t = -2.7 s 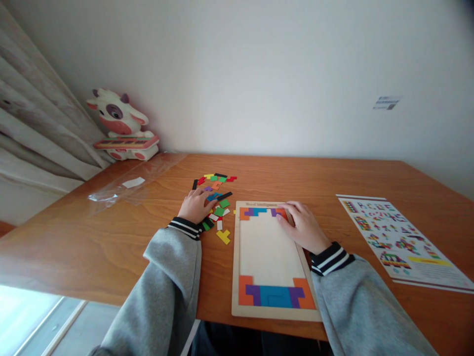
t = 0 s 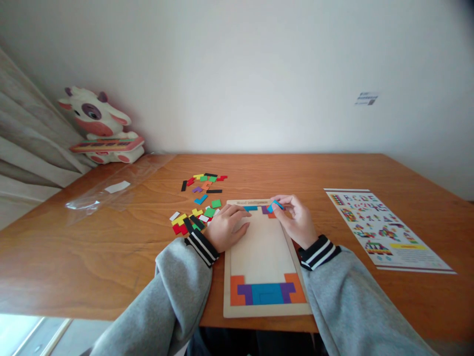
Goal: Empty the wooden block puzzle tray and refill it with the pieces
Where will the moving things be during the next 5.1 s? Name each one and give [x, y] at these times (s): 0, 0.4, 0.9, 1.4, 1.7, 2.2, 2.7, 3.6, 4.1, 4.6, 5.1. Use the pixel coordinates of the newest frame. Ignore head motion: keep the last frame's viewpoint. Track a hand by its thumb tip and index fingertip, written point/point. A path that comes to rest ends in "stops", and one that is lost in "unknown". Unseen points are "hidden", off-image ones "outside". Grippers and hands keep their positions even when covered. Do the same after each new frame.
blue L-shaped puzzle piece: [276, 206] [279, 208] [272, 207] [270, 205] [269, 205] [262, 220] [259, 222] [259, 220] [258, 219] [258, 215] [256, 215]
left hand: [247, 224]/[251, 217] [247, 224]/[252, 222] [247, 225]/[252, 223] [247, 226]/[252, 223] [247, 224]/[252, 218] [250, 230]/[256, 229] [250, 228]/[255, 227] [250, 231]/[256, 227] [251, 230]/[255, 229] [251, 232]/[256, 227] [248, 228]/[252, 219]
right hand: [273, 204]/[278, 206] [271, 206]/[280, 208] [267, 209]/[270, 215] [266, 211]/[266, 206] [268, 211]/[267, 206] [262, 226]/[258, 217] [260, 221]/[257, 219] [261, 222]/[258, 215] [261, 222]/[257, 215] [262, 220]/[258, 217] [261, 222]/[255, 219]

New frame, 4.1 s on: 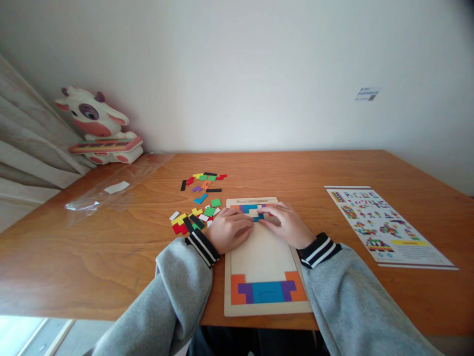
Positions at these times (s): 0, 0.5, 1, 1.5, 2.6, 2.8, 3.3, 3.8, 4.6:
blue L-shaped puzzle piece: [258, 218] [258, 214] [256, 214] [253, 212] stops
left hand: [251, 228]/[255, 228] [251, 230]/[256, 226] [248, 227]/[252, 218] [249, 226]/[252, 218] [248, 224]/[247, 208] [252, 229]/[248, 208] unknown
right hand: [261, 220]/[257, 213] [262, 218]/[258, 215] [261, 220]/[255, 217] [261, 222]/[255, 214] [257, 227]/[254, 207] [255, 232]/[255, 208] [254, 234]/[255, 208] unknown

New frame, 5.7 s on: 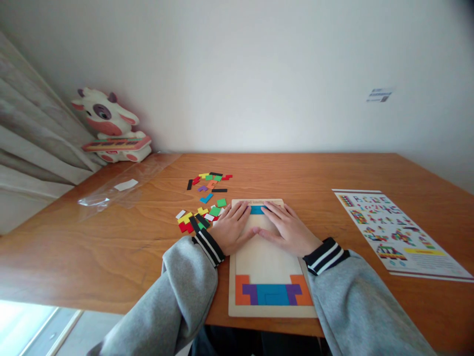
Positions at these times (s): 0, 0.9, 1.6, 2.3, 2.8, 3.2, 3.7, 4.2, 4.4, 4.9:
wooden puzzle tray: [269, 252] [269, 252] [269, 252] [269, 252] [269, 252] [271, 251] [276, 243] [275, 242] [271, 243] [268, 245]
red puzzle piece: hidden hidden hidden hidden hidden hidden [236, 239] [229, 219] [230, 220] [231, 216]
left hand: [258, 230]/[253, 209] [252, 219]/[251, 204] [240, 215]/[244, 210] [226, 208]/[216, 195] [227, 209]/[222, 195] [231, 215]/[235, 212] [235, 223]/[237, 207] [227, 212]/[227, 200] [230, 214]/[227, 199] [235, 218]/[239, 205]
right hand: [259, 232]/[260, 209] [267, 220]/[262, 205] [271, 219]/[263, 208] [276, 214]/[268, 204] [279, 214]/[269, 204] [286, 214]/[272, 204] [295, 209]/[282, 200] [291, 209]/[281, 201] [280, 214]/[274, 206] [267, 228]/[270, 206]

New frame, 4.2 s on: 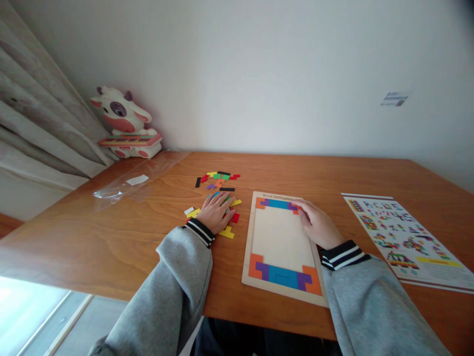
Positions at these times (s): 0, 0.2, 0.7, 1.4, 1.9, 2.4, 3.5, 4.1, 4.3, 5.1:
green square puzzle piece: [223, 208] [223, 208] [223, 208] [223, 208] [223, 208] [223, 208] [223, 208] [226, 210] [226, 212] [264, 244]
left hand: [234, 210]/[234, 199] [237, 213]/[234, 198] [242, 216]/[247, 204] [242, 220]/[245, 205] [248, 226]/[254, 217] [252, 235]/[258, 220] [224, 218]/[220, 194] [228, 215]/[231, 206] [228, 215]/[230, 210] [266, 247]/[270, 247]
right hand: [299, 211]/[289, 203] [288, 215]/[281, 207] [274, 228]/[276, 207] [275, 227]/[277, 206] [284, 225]/[290, 200] [285, 225]/[291, 200] [275, 225]/[281, 200] [297, 204]/[300, 194] [300, 203]/[301, 194] [297, 205]/[297, 195]

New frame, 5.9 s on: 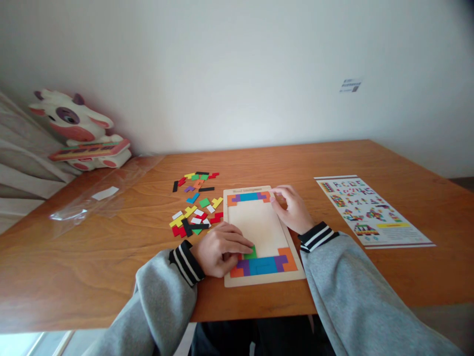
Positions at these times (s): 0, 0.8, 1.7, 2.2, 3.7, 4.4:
green square puzzle piece: [204, 203] hidden [213, 207] [257, 229] [259, 254] [260, 253]
left hand: [239, 255]/[255, 256] [211, 211]/[215, 202] [217, 210]/[214, 204] [255, 242]/[254, 226] [251, 258]/[249, 246] [200, 227]/[199, 214]
right hand: [272, 197]/[269, 193] [272, 198]/[269, 194] [271, 198]/[268, 194] [254, 230]/[254, 224] [257, 253]/[250, 243] [262, 210]/[259, 206]

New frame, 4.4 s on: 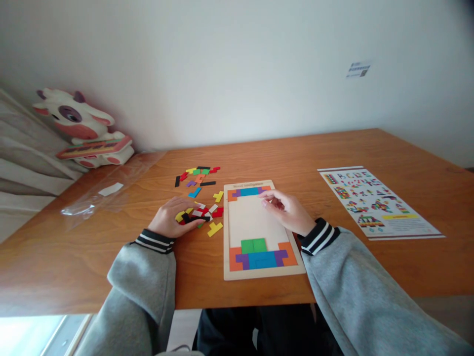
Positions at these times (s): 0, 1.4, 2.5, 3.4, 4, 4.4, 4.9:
green square puzzle piece: [193, 218] [204, 224] [240, 215] [272, 243] stops
left hand: [201, 220]/[200, 208] [204, 229]/[204, 216] [242, 220]/[240, 203] [254, 230]/[255, 228] [253, 232]/[254, 229] [255, 236]/[253, 230] [254, 228]/[253, 227]
right hand: [262, 203]/[259, 199] [263, 201]/[259, 200] [252, 216]/[250, 209] [263, 241]/[270, 237] [264, 245]/[264, 231] [263, 245]/[268, 239] [258, 223]/[266, 227]

